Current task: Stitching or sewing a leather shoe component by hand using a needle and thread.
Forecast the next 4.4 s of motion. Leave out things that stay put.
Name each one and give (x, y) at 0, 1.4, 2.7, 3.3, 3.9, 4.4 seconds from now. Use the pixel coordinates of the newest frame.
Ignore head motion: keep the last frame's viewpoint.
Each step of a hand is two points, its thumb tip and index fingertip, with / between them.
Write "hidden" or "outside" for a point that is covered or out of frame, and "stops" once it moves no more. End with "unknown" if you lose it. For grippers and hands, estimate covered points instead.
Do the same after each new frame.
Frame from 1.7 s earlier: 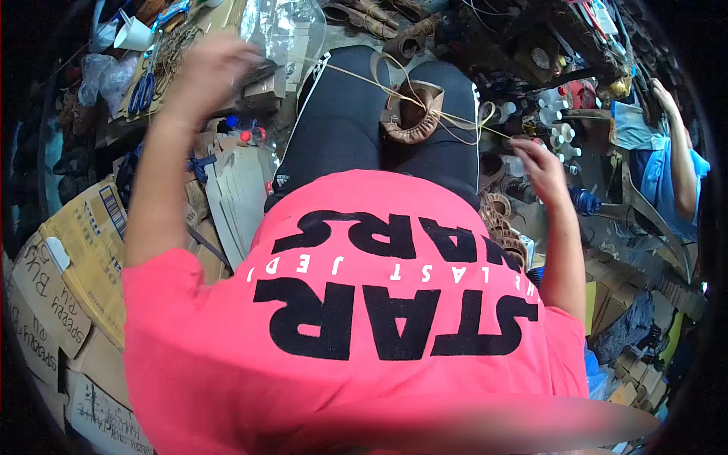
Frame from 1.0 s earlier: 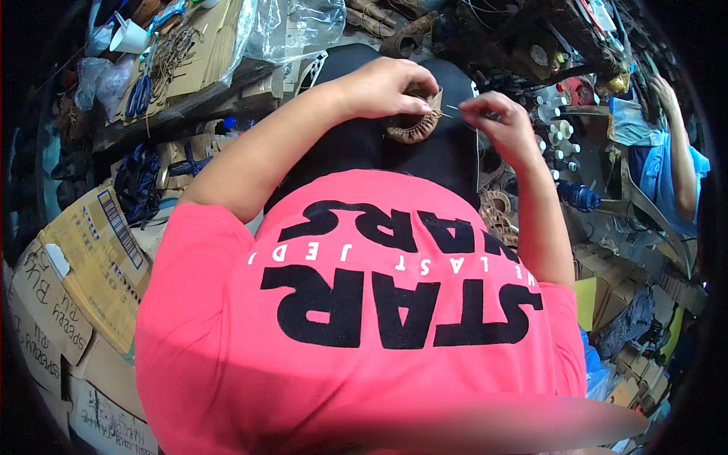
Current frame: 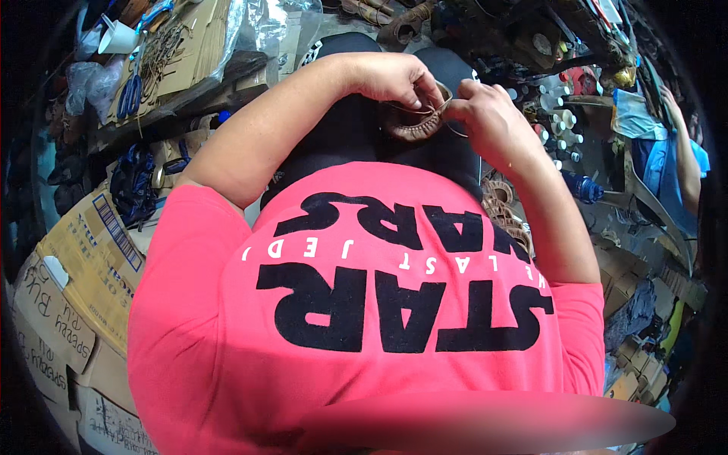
long tan thread: (452, 126) (389, 76) (459, 115) stops
left hand: (420, 111)/(439, 108) (320, 30)/(328, 45) (437, 97)/(445, 94) (442, 98)/(449, 97) (433, 102)/(446, 101) (435, 106)/(450, 104)
right hand: (470, 115)/(454, 113) (514, 117)/(495, 115) (477, 122)/(465, 107) (470, 118)/(460, 103) stops

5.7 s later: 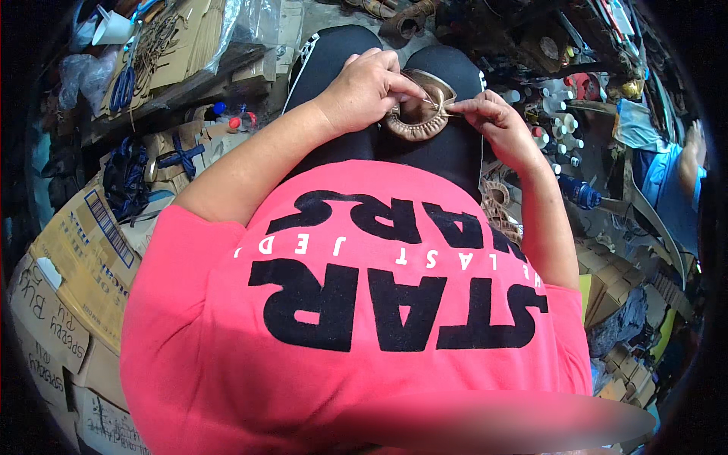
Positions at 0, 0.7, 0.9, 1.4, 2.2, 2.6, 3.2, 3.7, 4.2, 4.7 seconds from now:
long tan thread: (450, 115) (452, 115) (451, 113) (448, 107) (458, 119) (431, 99) (427, 94) (418, 93) (459, 108) (457, 115)
steel sewing needle: (429, 101) (431, 103) (427, 101) (460, 105) (452, 95) (488, 111) (493, 115) (472, 106) (447, 96) (446, 102)
steel sewing needle: (445, 107) (445, 104) (443, 101) (418, 100) hidden hidden hidden hidden hidden hidden
left hand: (401, 94)/(420, 93) (406, 103)/(424, 96) (414, 103)/(426, 89) (403, 95)/(403, 89) (410, 100)/(418, 95) (323, 91)/(328, 90) (278, 68)/(283, 61) (197, 37)/(197, 14) (431, 96)/(429, 88) (428, 104)/(442, 99)
right hand: (478, 126)/(451, 107) (461, 123)/(448, 105) (454, 116)/(445, 100) (460, 107)/(463, 107) (470, 98)/(471, 91) (499, 118)/(499, 114) (506, 133)/(501, 119) (560, 198)/(555, 184) (463, 100)/(457, 92) (462, 117)/(453, 105)

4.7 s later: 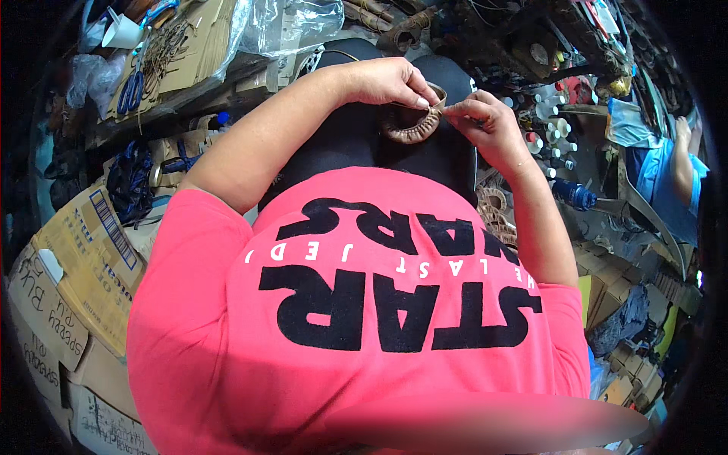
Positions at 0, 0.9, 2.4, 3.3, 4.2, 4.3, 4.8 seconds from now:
brown leather shoe upper: (413, 117) (408, 112) (420, 110) (432, 114) (411, 120) stops
long tan thread: (453, 121) (452, 103) (465, 111) (337, 83) (451, 131) stops
left hand: (425, 111)/(438, 106) (375, 57)/(373, 51) (390, 140)/(403, 120) (400, 145)/(406, 128) (435, 109)/(442, 106) (434, 109)/(442, 107) (438, 111)/(447, 111)
right hand: (457, 122)/(448, 111) (463, 87)/(469, 90) (425, 96)/(435, 81) (449, 114)/(456, 121) (469, 140)/(468, 138) (466, 137)/(461, 125) (460, 137)/(457, 124)

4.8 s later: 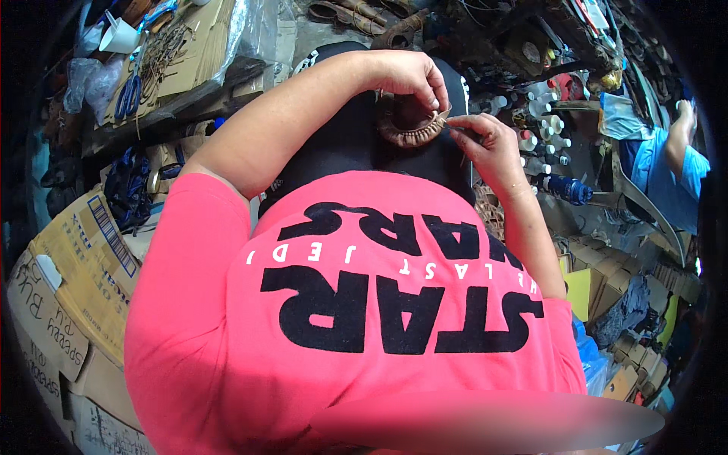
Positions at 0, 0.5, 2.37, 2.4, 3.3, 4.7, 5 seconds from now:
long tan thread: (452, 129) (451, 128) (376, 67) (376, 67) (453, 132) (422, 103) (432, 112)
steel sewing needle: hidden hidden (419, 116) (419, 115) (472, 141) hidden hidden
left hand: (435, 110)/(444, 110) (432, 114)/(441, 113) (408, 116)/(422, 110) (406, 118)/(420, 109) (416, 110)/(418, 104) (250, 35)/(257, 24) unknown
right hand: (457, 135)/(454, 122) (453, 129)/(447, 119) (449, 136)/(440, 119) (448, 137)/(440, 119) (480, 149)/(481, 147) (502, 164)/(497, 151) (579, 239)/(579, 237)

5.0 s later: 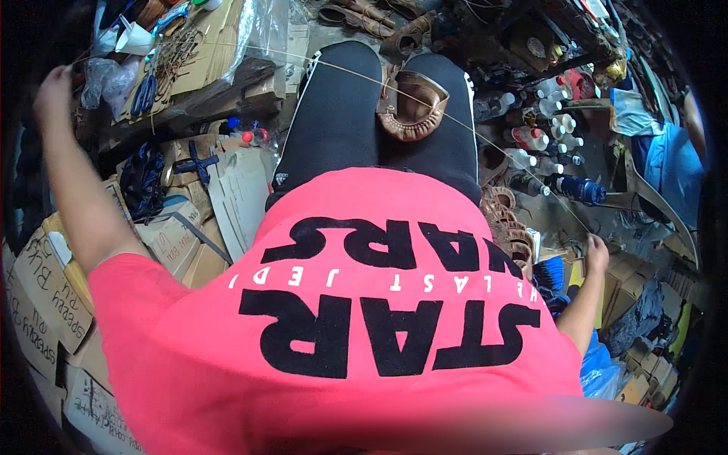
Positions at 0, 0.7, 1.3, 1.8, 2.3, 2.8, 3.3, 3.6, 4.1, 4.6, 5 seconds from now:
long tan thread: (424, 104) (447, 117) (447, 125) (443, 121) (444, 113) (411, 94) (450, 127) (453, 121) (452, 122) (454, 125) (406, 96)
left hand: (68, 67)/(60, 68) (426, 107)/(426, 100) (420, 116)/(436, 114) (387, 111)/(389, 95) (363, 17)/(384, 45) (295, 56)/(302, 46) (437, 103)/(434, 96) (431, 100)/(427, 96) (428, 102)/(438, 101) (428, 107)/(441, 103) (384, 81)/(419, 70)
right hand: (590, 234)/(591, 232) (455, 115)/(450, 107) (458, 122)/(446, 118) (458, 111)/(451, 111) (512, 81)/(505, 112) (521, 151)/(519, 136) (453, 137)/(469, 145) (486, 135)/(478, 129) (465, 124)/(454, 111) (459, 117)/(448, 110) (450, 129)/(443, 114)

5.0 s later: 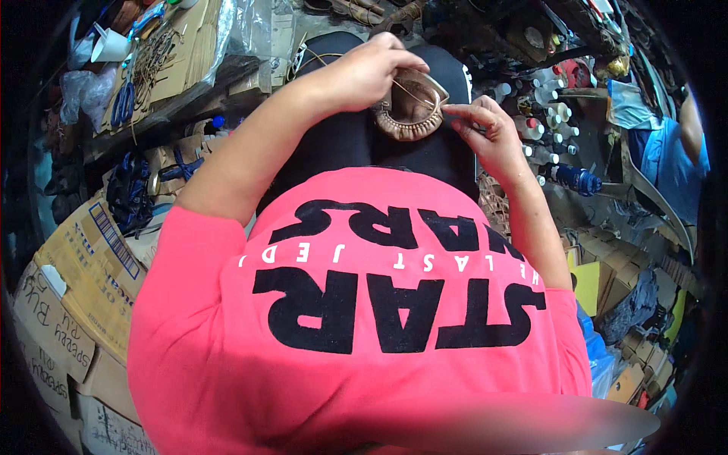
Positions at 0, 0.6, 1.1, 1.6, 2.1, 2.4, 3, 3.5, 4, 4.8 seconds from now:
long tan thread: (407, 91) (369, 55) (364, 54) (359, 52) (445, 110) (456, 118) (355, 56) (448, 130) (421, 102) (451, 113)
steel sewing needle: hidden (425, 105) (428, 107) (427, 105) (451, 109) (477, 125) hidden hidden hidden hidden
steel sewing needle: (439, 108) (440, 109) (439, 110) (436, 105) (422, 101) hidden hidden hidden hidden hidden
left hand: (385, 74)/(423, 64) (400, 100)/(415, 96) (400, 103)/(420, 100) (415, 109)/(424, 100) (409, 100)/(407, 95) (423, 101)/(425, 96) (409, 102)/(411, 97) (459, 91)/(445, 110) unknown
right hand: (453, 126)/(446, 111) (463, 124)/(446, 110) (463, 125)/(442, 109) (447, 121)/(439, 106) (459, 115)/(461, 113) (487, 129)/(485, 128) (456, 117)/(455, 115) (551, 69)/(534, 66) (580, 202)/(585, 204) (482, 112)/(470, 98)

